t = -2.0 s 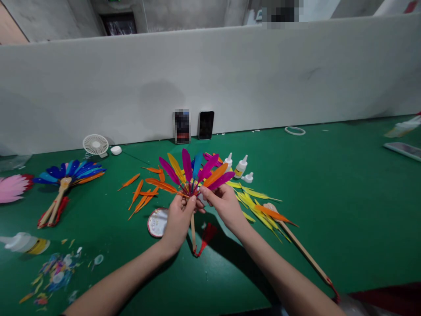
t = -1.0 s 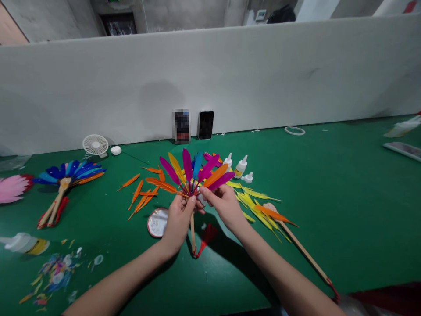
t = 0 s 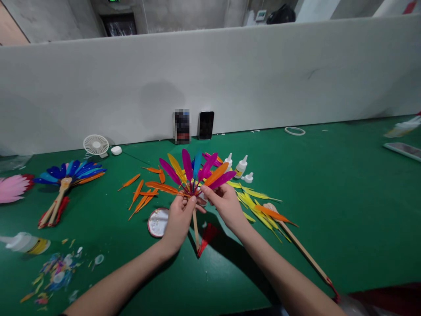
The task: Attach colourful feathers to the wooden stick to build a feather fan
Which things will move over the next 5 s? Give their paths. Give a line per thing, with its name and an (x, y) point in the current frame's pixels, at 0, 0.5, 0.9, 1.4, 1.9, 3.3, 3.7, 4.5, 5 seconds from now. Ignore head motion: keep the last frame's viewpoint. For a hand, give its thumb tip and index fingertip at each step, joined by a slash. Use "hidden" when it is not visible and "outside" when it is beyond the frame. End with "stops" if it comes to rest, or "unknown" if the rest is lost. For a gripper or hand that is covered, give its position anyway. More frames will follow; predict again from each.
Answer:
colourful feather fan on wooden stick: (192, 188) (193, 188) (193, 188) (194, 187) (194, 186) (188, 174) stops
left hand: (198, 194)/(197, 199) (198, 194)/(196, 199) (200, 196)/(199, 198) (198, 193)/(204, 205) (194, 193)/(201, 200) (178, 178)/(173, 181) (179, 177)/(173, 183) (183, 180)/(177, 183) (183, 181)/(176, 182)
right hand: (201, 185)/(207, 195) (201, 185)/(207, 195) (201, 184)/(208, 195) (203, 182)/(209, 192) (204, 181)/(211, 191) (188, 197)/(192, 200) (188, 198)/(192, 201) stops

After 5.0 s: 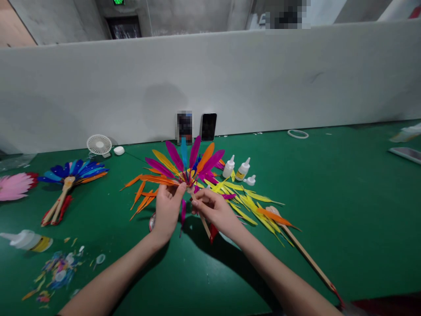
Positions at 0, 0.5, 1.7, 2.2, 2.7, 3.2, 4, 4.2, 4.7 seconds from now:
colourful feather fan on wooden stick: (188, 176) (188, 176) (188, 177) (193, 175) (200, 181) (198, 186) (196, 190) stops
left hand: (185, 182)/(179, 183) (186, 182)/(178, 183) (187, 183)/(180, 184) (196, 189)/(195, 196) (201, 196)/(200, 203) (204, 200)/(202, 196) (200, 197)/(200, 201) (201, 196)/(200, 200) (202, 197)/(204, 196)
right hand: (189, 201)/(193, 204) (189, 200)/(194, 204) (191, 199)/(194, 203) (190, 199)/(196, 202) (217, 177)/(221, 192) (212, 180)/(217, 192) (213, 182)/(217, 190) (213, 181)/(216, 191) (209, 182)/(217, 193)

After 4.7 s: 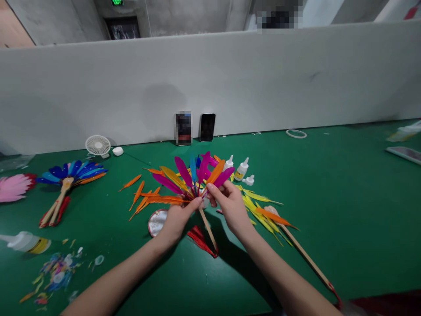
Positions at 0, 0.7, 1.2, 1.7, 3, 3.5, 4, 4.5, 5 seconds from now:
colourful feather fan on wooden stick: (196, 190) (180, 176) (189, 172) (191, 171) (187, 173) (201, 166) (217, 157) (198, 167) (190, 171)
left hand: (201, 197)/(203, 196) (186, 183)/(184, 185) (195, 189)/(190, 182) (186, 186)/(187, 183) (183, 182)/(180, 188) (190, 188)/(188, 191) (178, 176)/(174, 183) (184, 182)/(183, 197) (184, 192)/(182, 196)
right hand: (207, 182)/(216, 193) (188, 203)/(190, 207) (189, 200)/(194, 202) (186, 202)/(199, 203) (186, 205)/(197, 205) (194, 194)/(196, 197) (214, 183)/(209, 187) (198, 193)/(193, 194) (190, 199)/(183, 196)

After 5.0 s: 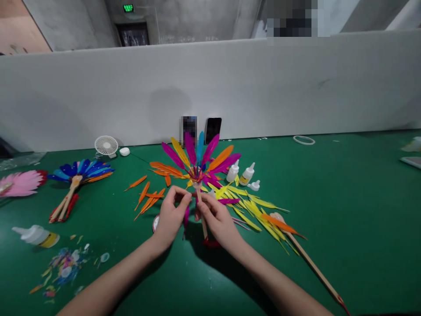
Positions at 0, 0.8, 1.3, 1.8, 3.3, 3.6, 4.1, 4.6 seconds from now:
colourful feather fan on wooden stick: (197, 174) (182, 185) (171, 183) (171, 184) (167, 182) stops
small white glue bottle: (208, 203) (208, 203) (208, 203) (209, 199) (176, 189) stops
magenta feather: hidden hidden hidden hidden hidden hidden (219, 162) (203, 201)
left hand: (190, 194)/(188, 197) (187, 204)/(186, 205) (181, 195)/(175, 200) (181, 195)/(175, 202) (172, 194)/(168, 199) stops
right hand: (196, 201)/(189, 198) (187, 214)/(180, 197) (225, 184)/(220, 181) (205, 207)/(204, 201) (207, 191)/(200, 190) (207, 192)/(200, 189) (224, 173)/(226, 172) (217, 200)/(216, 200)

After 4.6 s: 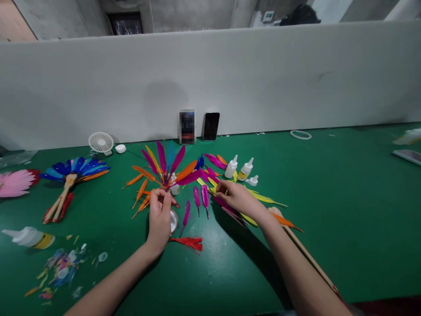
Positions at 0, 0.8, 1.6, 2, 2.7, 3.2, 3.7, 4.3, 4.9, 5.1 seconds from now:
magenta feather: (221, 201) (218, 193) (210, 207) stops
right hand: (216, 196)/(215, 197) (220, 189)/(223, 193) (213, 172)/(209, 172) (207, 170)/(208, 167) (216, 193)/(205, 193) (207, 176)/(208, 176) (206, 177)/(207, 177) (204, 173)/(202, 170) (206, 172)/(207, 176) (208, 171)/(208, 175)

